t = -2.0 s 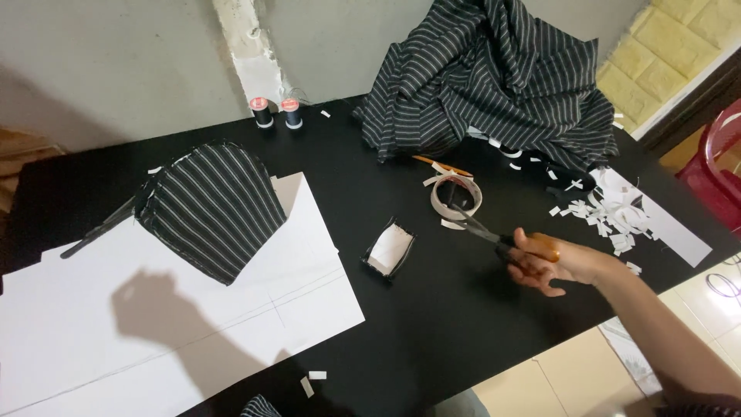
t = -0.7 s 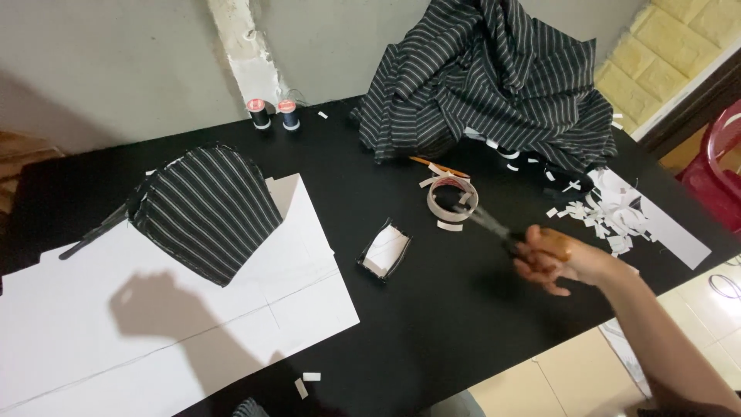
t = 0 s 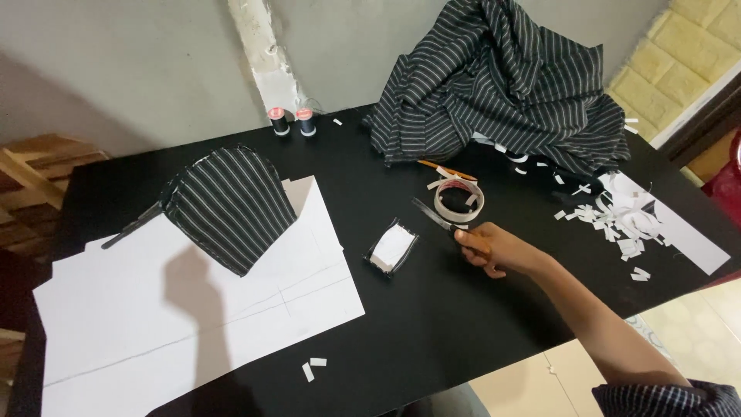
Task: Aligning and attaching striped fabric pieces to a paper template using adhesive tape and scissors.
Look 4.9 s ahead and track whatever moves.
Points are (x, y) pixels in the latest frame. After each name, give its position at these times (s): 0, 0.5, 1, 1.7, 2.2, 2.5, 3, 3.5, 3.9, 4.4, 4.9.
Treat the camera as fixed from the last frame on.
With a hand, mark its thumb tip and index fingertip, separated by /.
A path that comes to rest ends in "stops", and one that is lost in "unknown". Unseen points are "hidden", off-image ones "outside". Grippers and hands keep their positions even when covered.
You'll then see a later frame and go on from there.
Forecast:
orange-handled scissors: (454, 231) (519, 222) (532, 210) stops
needle with black thread: (191, 336) (196, 355) (270, 335) (253, 323) (291, 263) (271, 241) (286, 237) (285, 237) (284, 235) (275, 241) (274, 240)
left hand: (197, 266)/(198, 265) (180, 270)/(182, 276) (212, 283)/(210, 275) (375, 287)/(352, 252) (301, 166)/(307, 202) (249, 125)/(267, 171) (268, 150)/(290, 180) (298, 168)/(305, 204) (284, 155)/(295, 187) (258, 159)/(272, 190) (280, 175)/(287, 207)
right hand: (455, 247)/(477, 255) (523, 221)/(516, 252) (516, 222)/(541, 224) (386, 257)/(387, 254) (363, 194)/(366, 207) (334, 178)/(338, 189) (335, 226)/(339, 231) (323, 186)/(316, 186) (337, 175)/(335, 188) (414, 102)/(405, 114) (424, 89)/(420, 84)

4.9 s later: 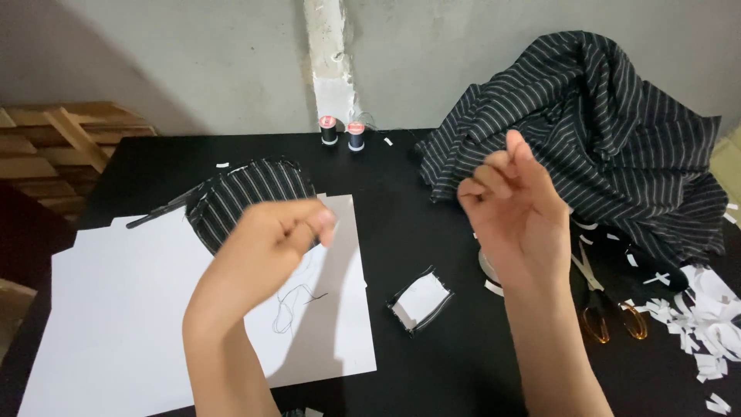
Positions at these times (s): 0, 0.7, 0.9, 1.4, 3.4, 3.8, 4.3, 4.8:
needle with black thread: (296, 299) (336, 333) (305, 309) (295, 306) hidden hidden hidden hidden
left hand: (321, 216)/(320, 257) (374, 264)/(362, 317) (341, 226)/(342, 281) (295, 183)/(298, 227) (268, 220)/(257, 253) (235, 239)/(225, 262) (325, 271)/(321, 298) (390, 379)/(403, 403)
right hand: (520, 153)/(516, 145) (461, 169)/(458, 181) (472, 169)/(475, 187) (458, 222)/(493, 231) unknown

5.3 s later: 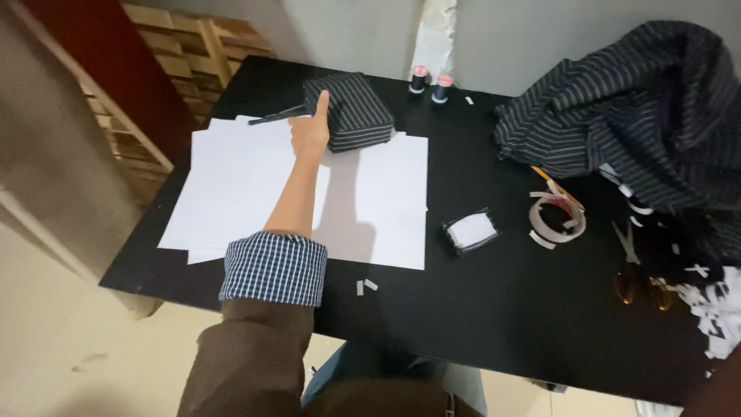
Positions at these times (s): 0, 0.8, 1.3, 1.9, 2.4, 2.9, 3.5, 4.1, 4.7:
rounded striped fabric pouch: (351, 111) (346, 106) (358, 138) (413, 173) (407, 174) (401, 176) (407, 180) (386, 237) (386, 237)
small striped fabric piece with white paper backing: (470, 231) (472, 231) (464, 214) (456, 214) (453, 215) (450, 214) (450, 215) (437, 234) (440, 239)
left hand: (327, 92)/(294, 123) (311, 112)/(306, 122) (322, 157)/(321, 134) (369, 183)/(368, 162) (365, 185)/(366, 166) (360, 185)/(362, 167) (370, 190)/(368, 173) (358, 191)/(370, 162) (441, 213)/(445, 212)
right hand: (670, 170)/(680, 145) (470, 234)/(500, 222) (481, 210)/(492, 220) (463, 204)/(473, 214) (442, 240)/(454, 218) (434, 237)/(458, 228) (433, 239)/(448, 212) (450, 234)/(442, 214) (463, 241)/(459, 201)

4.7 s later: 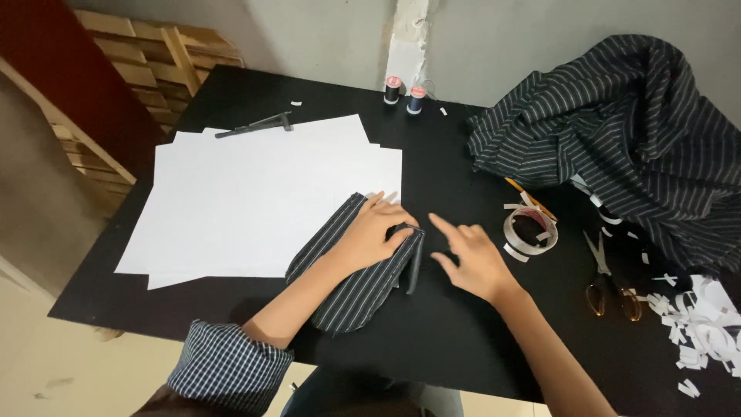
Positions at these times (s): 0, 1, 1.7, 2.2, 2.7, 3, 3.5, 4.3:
small striped fabric piece with white paper backing: (411, 257) (458, 233) (452, 247) (455, 249) (447, 241) (456, 252) (493, 245) (515, 255)
left hand: (412, 231)/(416, 229) (453, 213)/(456, 206) (466, 218)/(465, 207) (455, 210)/(458, 208) (450, 205)/(455, 200) (463, 220)/(468, 216) (476, 227)/(481, 220) (498, 253)/(499, 241)
right hand: (437, 257)/(431, 217) (467, 211)/(465, 211) (466, 219)/(466, 213) (501, 219)/(496, 214) (534, 292)/(525, 276) (544, 258)/(540, 225) (497, 252)/(489, 258) (513, 251)/(508, 255)

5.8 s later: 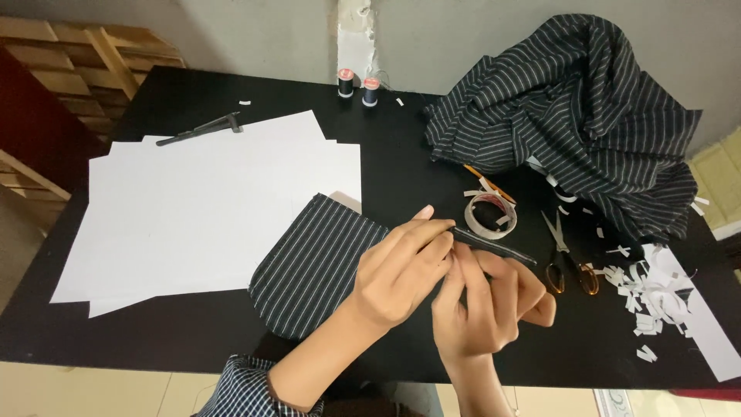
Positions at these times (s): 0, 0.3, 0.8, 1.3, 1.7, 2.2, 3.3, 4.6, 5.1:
small striped fabric piece with white paper backing: (484, 249) (476, 253) (494, 261) (484, 243) (462, 245) (474, 252) (458, 243) (494, 250) (477, 237)
left hand: (455, 250)/(448, 240) (454, 252)/(449, 239) (474, 260)/(469, 253) (452, 247)/(449, 237) (438, 241)/(440, 231) (455, 249)/(457, 243) (429, 237)/(429, 226) (456, 260)/(456, 251) (449, 246)/(445, 232)
right hand: (472, 244)/(456, 247) (476, 247)/(462, 251) (493, 257)/(475, 259) (470, 240)/(462, 242) (471, 241)/(459, 244) (475, 246)/(465, 256) (448, 250)/(450, 251) (488, 249)/(470, 256) (455, 238)/(452, 238)

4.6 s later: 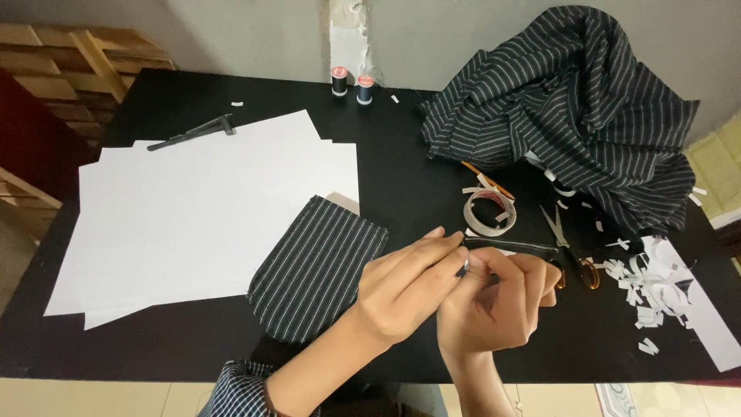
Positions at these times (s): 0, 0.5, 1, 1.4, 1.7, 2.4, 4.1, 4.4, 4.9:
small striped fabric piece with white paper backing: (498, 253) (480, 239) (481, 241) (490, 246) (479, 241) (435, 233) (324, 252) (414, 255) (405, 232)
left hand: (460, 265)/(460, 255) (452, 249)/(447, 235) (452, 249)/(451, 237) (464, 254)/(458, 247) (452, 249)/(448, 238) (416, 235)/(416, 218) (329, 214)/(335, 222) (384, 225)/(412, 237) (380, 267)/(400, 246)
right hand: (491, 251)/(473, 258) (457, 240)/(454, 240) (463, 241)/(455, 248) (472, 247)/(463, 251) (461, 238)/(451, 245) (461, 250)/(467, 248) (675, 186)/(666, 173) (440, 260)/(451, 234) (434, 248)/(446, 246)

